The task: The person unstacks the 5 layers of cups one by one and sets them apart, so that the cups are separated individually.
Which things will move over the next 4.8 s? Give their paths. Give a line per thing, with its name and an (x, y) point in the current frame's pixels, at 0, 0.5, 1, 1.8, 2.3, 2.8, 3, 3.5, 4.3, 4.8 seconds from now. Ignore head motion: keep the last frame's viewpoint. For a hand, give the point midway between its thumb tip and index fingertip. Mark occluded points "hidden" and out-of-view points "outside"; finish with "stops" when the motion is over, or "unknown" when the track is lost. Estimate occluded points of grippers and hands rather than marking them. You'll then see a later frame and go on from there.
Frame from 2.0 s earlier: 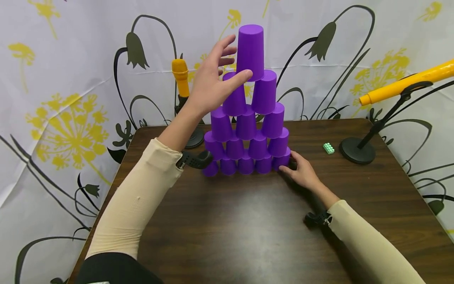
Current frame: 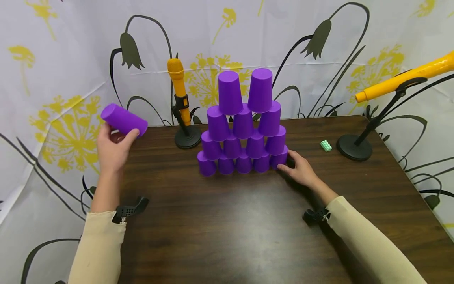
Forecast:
purple plastic cup: (125, 121) (122, 168) stops
purple plastic cup: (230, 93) (230, 93) (230, 93) (230, 93) (230, 93) (229, 93) (228, 91) (156, 128) (144, 170) (141, 171)
left hand: (125, 124) (115, 170) (116, 173) (139, 115) (213, 87) (225, 87) (220, 85) (148, 122) (136, 163) (131, 165)

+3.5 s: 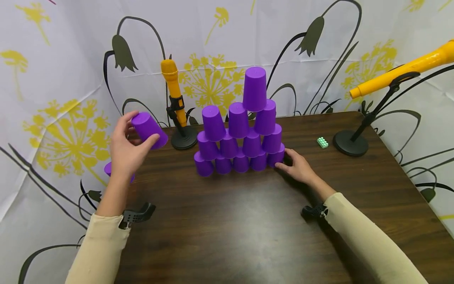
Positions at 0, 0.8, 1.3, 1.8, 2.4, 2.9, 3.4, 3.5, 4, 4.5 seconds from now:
purple plastic cup: (150, 130) (140, 173) (136, 175) (141, 174) stops
purple plastic cup: (255, 89) (255, 89) (255, 89) (255, 89) (255, 89) (255, 89) (254, 89) (254, 88) (188, 107) (151, 161)
left hand: (143, 124) (133, 166) (127, 168) (125, 153) (204, 96) (247, 81) (252, 83) (251, 82) (180, 103) (145, 156)

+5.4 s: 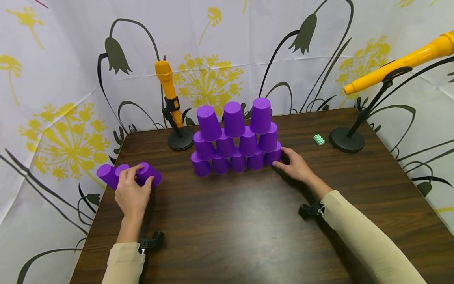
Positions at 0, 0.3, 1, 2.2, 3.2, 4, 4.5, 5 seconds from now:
purple plastic cup: (209, 123) (209, 123) (209, 123) (210, 123) (166, 162) (167, 171) stops
left hand: (140, 171) (140, 170) (152, 154) (204, 118) (158, 156) (159, 167) (157, 169) (160, 149)

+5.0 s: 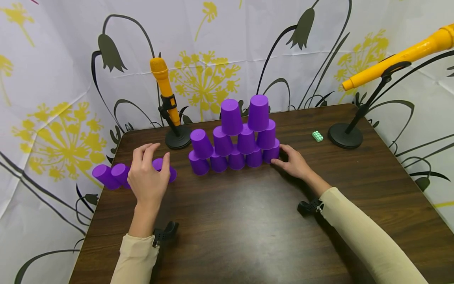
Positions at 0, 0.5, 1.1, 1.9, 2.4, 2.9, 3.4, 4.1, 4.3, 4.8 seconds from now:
purple plastic cup: (231, 117) (231, 117) (232, 117) (194, 135) (98, 178) (101, 195) (103, 196) (96, 192) stops
left hand: (157, 148) (207, 119) (225, 113) (182, 132) (87, 173) (89, 190) (90, 193) (90, 170) (126, 150) (222, 121)

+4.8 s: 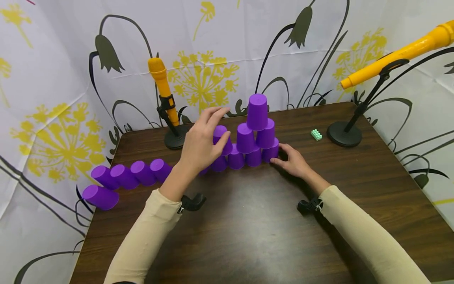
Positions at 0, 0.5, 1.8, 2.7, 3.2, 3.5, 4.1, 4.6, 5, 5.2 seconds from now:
purple plastic cup: (258, 112) (258, 112) (146, 150) (120, 195) (121, 196) (122, 195) (118, 193) stops
purple plastic cup: (201, 144) (201, 144) (201, 144) (201, 144) (201, 144) (201, 144) (201, 144) (202, 143) (197, 148) (185, 156)
left hand: (220, 120) (252, 109) (134, 150) (110, 192) (108, 193) (106, 190) (178, 150) (195, 143) (189, 146) (176, 154)

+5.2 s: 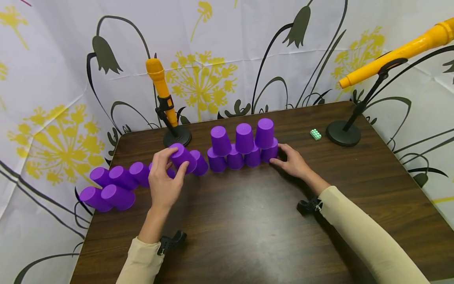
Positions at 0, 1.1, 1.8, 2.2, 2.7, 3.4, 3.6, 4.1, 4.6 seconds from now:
purple plastic cup: (183, 158) (141, 192) (139, 193) (134, 191) stops
purple plastic cup: (221, 141) (221, 141) (221, 141) (221, 141) (221, 141) (221, 140) (217, 143) (165, 174) (160, 188)
left hand: (175, 155) (132, 188) (129, 188) (144, 172) (204, 145) (214, 137) (209, 142) (155, 175) (153, 186)

